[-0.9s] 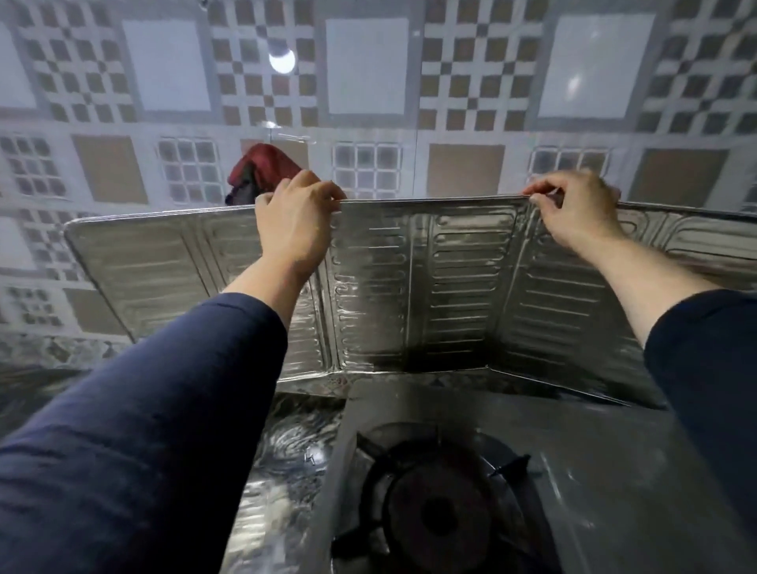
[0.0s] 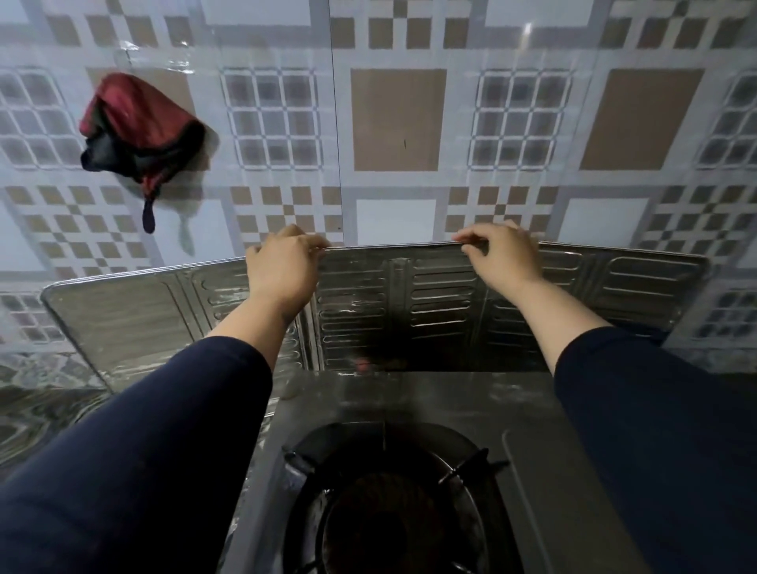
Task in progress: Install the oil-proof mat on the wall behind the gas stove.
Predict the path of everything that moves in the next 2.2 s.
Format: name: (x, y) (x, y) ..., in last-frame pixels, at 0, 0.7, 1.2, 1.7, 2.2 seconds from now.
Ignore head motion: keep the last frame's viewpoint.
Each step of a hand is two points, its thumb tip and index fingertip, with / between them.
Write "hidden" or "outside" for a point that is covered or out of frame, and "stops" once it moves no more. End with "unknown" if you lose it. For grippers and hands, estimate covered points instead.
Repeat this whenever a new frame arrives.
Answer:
folding silver foil splash guard: (400, 310) (373, 308) (373, 305) (363, 309) (365, 309)
left hand: (321, 245)/(327, 240) (239, 245)/(266, 230) (256, 234)/(258, 236) (267, 258)/(270, 251) (268, 255)/(270, 252)
right hand: (464, 245)/(452, 235) (372, 231)/(351, 232) (368, 222)/(343, 223) (365, 231)/(338, 231) (372, 242)/(345, 226)

